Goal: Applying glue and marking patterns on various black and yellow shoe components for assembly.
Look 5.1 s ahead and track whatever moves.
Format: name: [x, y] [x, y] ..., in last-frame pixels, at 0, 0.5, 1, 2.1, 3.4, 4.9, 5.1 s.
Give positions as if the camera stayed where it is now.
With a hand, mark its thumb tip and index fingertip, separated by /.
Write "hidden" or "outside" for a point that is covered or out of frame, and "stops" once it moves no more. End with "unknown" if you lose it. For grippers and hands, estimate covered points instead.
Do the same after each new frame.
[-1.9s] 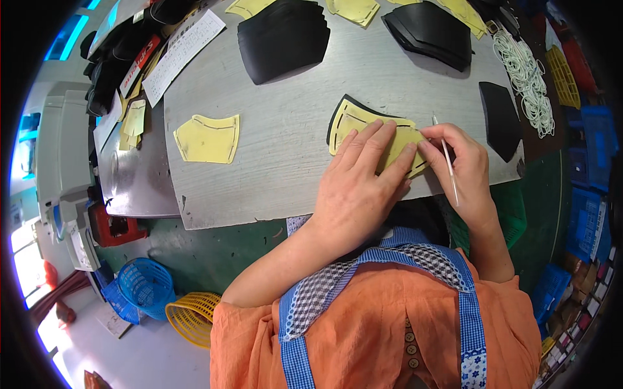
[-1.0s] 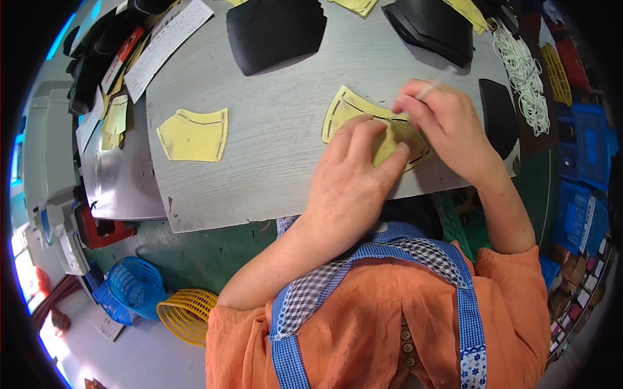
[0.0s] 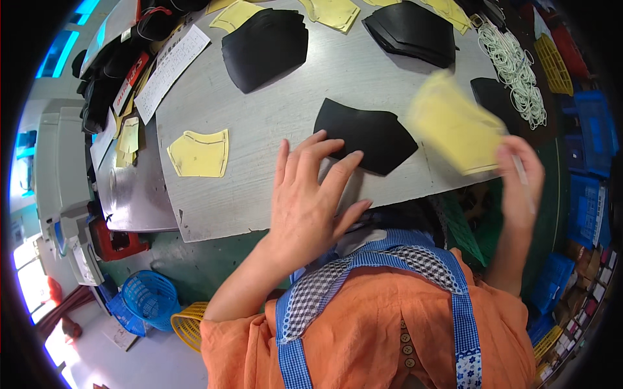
white marking pen: [522, 175] [459, 112] [349, 63] [537, 155] [480, 164] [443, 126] [421, 138]
large yellow slotted template: [456, 126] [366, 136] [363, 132] [499, 127] [404, 142] [364, 129] [377, 129]
black leather piece: [367, 135] [364, 112] hidden [485, 84] [492, 110] stops
black leather piece: [265, 49] [265, 49] [265, 49] [352, 107] [327, 124] hidden hidden
left hand: [353, 198]/[358, 151] [387, 179]/[399, 147] [386, 178]/[394, 154] [342, 182]/[339, 125] [372, 199]/[383, 172] [367, 163]/[383, 127] [370, 152]/[382, 91]
right hand: [496, 147]/[493, 141] [426, 99]/[426, 85] [334, 74]/[339, 77] [526, 144]/[520, 142] [449, 146]/[445, 145] [416, 139]/[413, 145] [398, 130]/[403, 120]

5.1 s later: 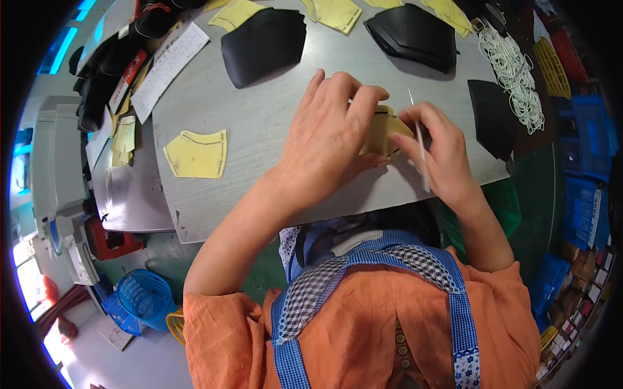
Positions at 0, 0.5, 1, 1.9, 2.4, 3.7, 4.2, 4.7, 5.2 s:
white marking pen: [420, 141] [503, 178] [460, 119] [342, 68] [422, 163] [438, 116] [388, 78] [404, 90] [416, 124]
large yellow slotted template: [375, 131] [430, 130] [361, 139] [352, 126] [357, 130] [359, 132] [356, 126] [363, 130] [386, 128]
black leather piece: [263, 46] [363, 139] [344, 107] hidden hidden [498, 115] stops
black leather piece: hidden [261, 45] [261, 45] [261, 45] [261, 45] [358, 107] [356, 106] [355, 105] [423, 104]
left hand: [368, 154]/[382, 93] [354, 199]/[360, 151] [386, 181]/[395, 146] [374, 179]/[385, 154] [365, 168]/[376, 138] [382, 171]/[393, 144] [385, 173]/[394, 151] [379, 170]/[387, 146] [381, 152]/[388, 99]
right hand: [396, 132]/[402, 122] [471, 153]/[471, 147] [437, 95]/[430, 85] [326, 82]/[335, 78] [394, 159]/[397, 156] [410, 106]/[409, 98] [357, 90]/[357, 102] [384, 98]/[383, 103] [401, 124]/[405, 115]

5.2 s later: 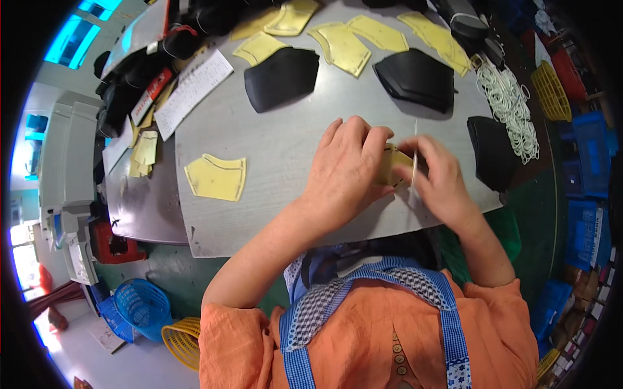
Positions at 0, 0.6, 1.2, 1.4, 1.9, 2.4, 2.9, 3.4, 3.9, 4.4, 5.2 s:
white marking pen: [415, 160] [463, 192] [399, 126] [353, 104] [432, 186] [529, 181] [441, 192] [438, 122] [378, 116] [456, 169] [439, 191]
large yellow slotted template: [387, 163] [394, 174] [366, 160] [368, 159] [370, 161] [494, 144] [376, 170] [369, 168] [367, 167] [380, 171] [373, 175]
black leather piece: [420, 142] [488, 148] [488, 148] [488, 148] [488, 148] hidden hidden hidden hidden hidden hidden
black leather piece: [281, 78] [344, 151] hidden hidden hidden [483, 170] [491, 150] [491, 150] [491, 150] [491, 150] hidden
black leather piece: hidden [277, 73] [277, 73] [277, 73] [277, 73] [278, 72] [334, 155] hidden hidden hidden [490, 147]
black leather piece: hidden hidden hidden hidden hidden hidden [279, 77] [279, 77] [279, 77] [279, 77] [324, 159]
left hand: [382, 186]/[390, 137] [371, 219]/[377, 182] [389, 205]/[397, 182] [388, 203]/[397, 186] [384, 196]/[395, 177] [305, 128]/[285, 78] [391, 220]/[405, 184] [383, 213]/[396, 184] [380, 214]/[390, 193] [376, 194]/[391, 159] [383, 220]/[394, 186]
right hand: [400, 160]/[405, 152] [434, 180]/[433, 171] [365, 136]/[359, 137] [342, 121]/[345, 120] [407, 190]/[406, 190] [515, 162]/[512, 160] [413, 173]/[412, 170] [410, 117]/[401, 120] [359, 129]/[363, 134] [421, 178]/[420, 175] [410, 179]/[411, 171]

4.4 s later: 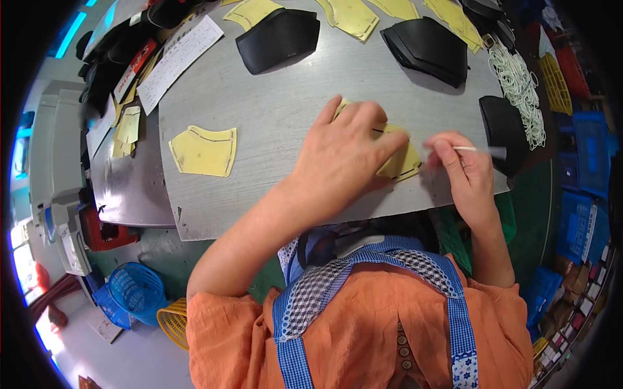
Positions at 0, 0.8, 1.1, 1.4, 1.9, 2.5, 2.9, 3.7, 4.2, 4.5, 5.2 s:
white marking pen: [465, 149] [447, 170] [459, 140] [404, 101] [423, 107] [506, 166] [496, 188] [413, 84] [357, 83] [429, 115] [532, 175]
large yellow slotted template: [385, 146] [377, 149] [367, 145] [357, 139] [366, 142] [458, 104] [422, 145] [369, 136] [361, 133] [367, 136] [497, 117]
stack of black leather pieces: [427, 49] [427, 49] [427, 49] [427, 49] [427, 49] [427, 49] [427, 49] [427, 49] [427, 49] [427, 49] [453, 52]
black leather piece: [277, 40] [326, 129] [352, 114] hidden hidden hidden [503, 128] [503, 128] [503, 128] [503, 128] hidden
black leather piece: hidden [271, 37] [271, 37] [271, 37] [271, 37] [265, 34] [363, 144] [365, 110] hidden hidden hidden
left hand: [379, 170]/[397, 134] [388, 198]/[402, 162] [387, 186]/[399, 157] [383, 189]/[390, 162] [380, 181]/[392, 160] [320, 103]/[303, 42] [353, 209]/[363, 163] [387, 183]/[394, 162] [379, 187]/[391, 164] [377, 182]/[386, 158] [430, 95]/[459, 31]
right hand: [429, 155]/[427, 152] [417, 156]/[417, 147] [430, 123]/[430, 110] [358, 110]/[357, 115] [399, 121]/[400, 124] [486, 140]/[488, 137] [465, 164]/[467, 155] [383, 85]/[371, 99] [339, 96]/[344, 94] [404, 123]/[406, 126] [512, 141]/[513, 133]

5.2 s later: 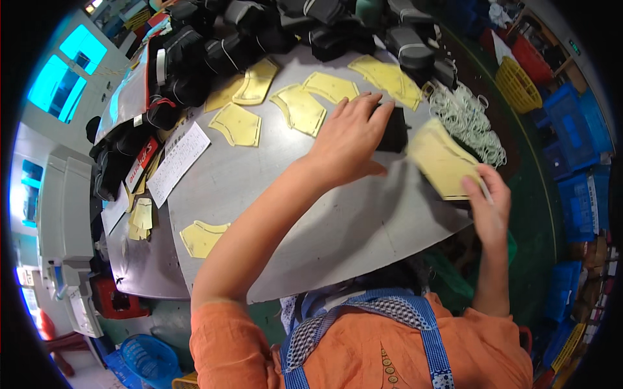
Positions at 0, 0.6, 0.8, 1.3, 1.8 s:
white marking pen: [490, 199] [467, 196] [430, 192] [412, 224] [386, 211]
large yellow slotted template: [445, 162] [424, 148] [380, 143] [354, 228] [322, 225]
stack of black leather pieces: [386, 127] [258, 140] [256, 148] [251, 157] [251, 157]
left hand: [381, 166]/[392, 102] [288, 154]/[266, 106] [287, 189]/[268, 138] [320, 226]/[343, 195] [340, 266]/[332, 235]
right hand: [462, 178]/[464, 170] [452, 169]/[448, 161] [405, 173]/[401, 161] [373, 217]/[372, 215] [353, 215]/[352, 209]

